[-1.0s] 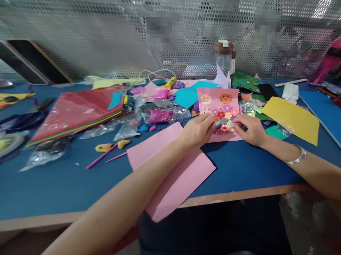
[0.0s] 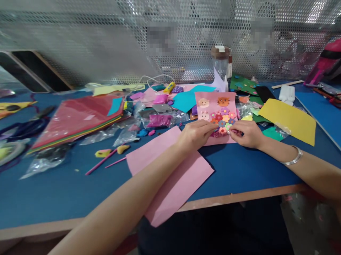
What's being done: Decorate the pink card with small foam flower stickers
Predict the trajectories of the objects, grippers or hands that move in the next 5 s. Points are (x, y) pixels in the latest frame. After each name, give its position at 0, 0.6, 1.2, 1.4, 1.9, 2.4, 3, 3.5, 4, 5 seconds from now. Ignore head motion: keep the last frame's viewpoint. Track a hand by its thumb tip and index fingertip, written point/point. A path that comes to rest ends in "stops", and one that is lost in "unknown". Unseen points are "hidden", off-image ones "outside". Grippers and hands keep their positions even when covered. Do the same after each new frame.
left hand: (217, 129)/(218, 128) (218, 132)/(216, 132) (214, 128)/(218, 127) (216, 129)/(217, 129) (218, 132)/(219, 132) (219, 135)/(224, 136) (222, 138)/(223, 137) (215, 142)/(221, 140) (214, 140)/(221, 139) (210, 135)/(213, 137)

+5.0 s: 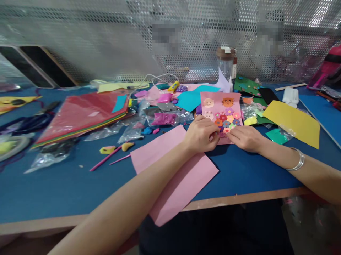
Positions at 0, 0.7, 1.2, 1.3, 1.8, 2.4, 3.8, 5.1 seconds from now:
left hand: (214, 134)/(218, 136) (215, 134)/(219, 136) (215, 134)/(219, 136) (215, 134)/(219, 136) (231, 139)/(232, 131) (228, 138)/(229, 139) (227, 135)/(224, 135) (226, 134)/(224, 134)
right hand: (230, 135)/(231, 137) (231, 134)/(231, 135) (231, 135)/(232, 136) (231, 135)/(232, 136) (228, 136)/(235, 141) (228, 141)/(233, 141) (234, 127)/(234, 131) (234, 129)/(235, 133)

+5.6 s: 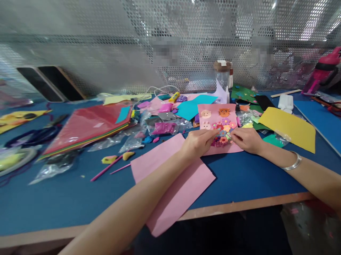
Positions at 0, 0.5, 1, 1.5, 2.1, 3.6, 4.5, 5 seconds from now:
left hand: (217, 135)/(219, 133) (218, 138)/(220, 135) (219, 138)/(222, 136) (221, 140)/(222, 137) (221, 139)/(223, 137) (224, 142)/(223, 144) (220, 139)/(223, 136) (219, 139)/(217, 143)
right hand: (231, 136)/(233, 140) (232, 135)/(233, 140) (232, 135)/(233, 139) (231, 136)/(232, 139) (232, 134)/(229, 135) (231, 138)/(231, 142) (241, 130)/(238, 130) (243, 133)/(240, 136)

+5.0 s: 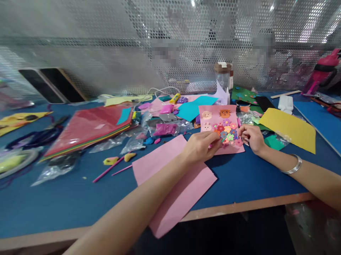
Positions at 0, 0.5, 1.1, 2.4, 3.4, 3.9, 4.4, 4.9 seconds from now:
left hand: (220, 140)/(218, 143) (223, 140)/(223, 140) (221, 139)/(224, 137) (222, 139)/(225, 136) (228, 146)/(230, 142) (222, 142)/(223, 138) stops
right hand: (244, 134)/(241, 137) (245, 135)/(241, 134) (238, 127)/(234, 124) (229, 142)/(229, 141) (227, 146)/(232, 151) (232, 141)/(229, 140) (231, 146)/(230, 148) (236, 143)/(231, 141)

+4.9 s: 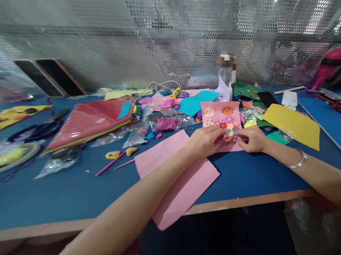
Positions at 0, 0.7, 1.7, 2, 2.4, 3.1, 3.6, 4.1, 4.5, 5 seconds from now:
left hand: (224, 139)/(225, 134) (224, 139)/(223, 140) (226, 140)/(222, 141) (225, 140)/(222, 141) (225, 140)/(222, 141) (225, 140)/(221, 142) (225, 140)/(222, 142) (225, 140)/(222, 142) (225, 139)/(222, 141) (232, 144)/(230, 137)
right hand: (239, 139)/(233, 137) (232, 139)/(238, 139) (233, 142)/(240, 143) (233, 141)/(241, 143) (233, 142)/(240, 143) (234, 142)/(241, 144) (234, 143)/(241, 145) (233, 140)/(239, 142) (234, 139)/(234, 137) (229, 141)/(226, 127)

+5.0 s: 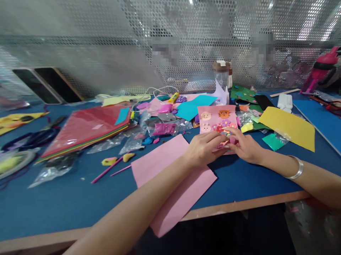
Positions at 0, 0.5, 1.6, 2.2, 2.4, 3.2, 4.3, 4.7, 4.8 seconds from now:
left hand: (229, 147)/(227, 141) (228, 150)/(228, 146) (223, 144)/(224, 146) (226, 145)/(222, 146) (228, 149)/(217, 149) (223, 142)/(220, 145) (226, 145)/(222, 146) (227, 145)/(221, 146) (226, 144)/(219, 146)
right hand: (226, 145)/(223, 130) (224, 152)/(220, 136) (232, 139)/(235, 149) (228, 142)/(228, 146) (227, 146)/(229, 152) (232, 130)/(235, 139) (227, 138)/(238, 149) stops

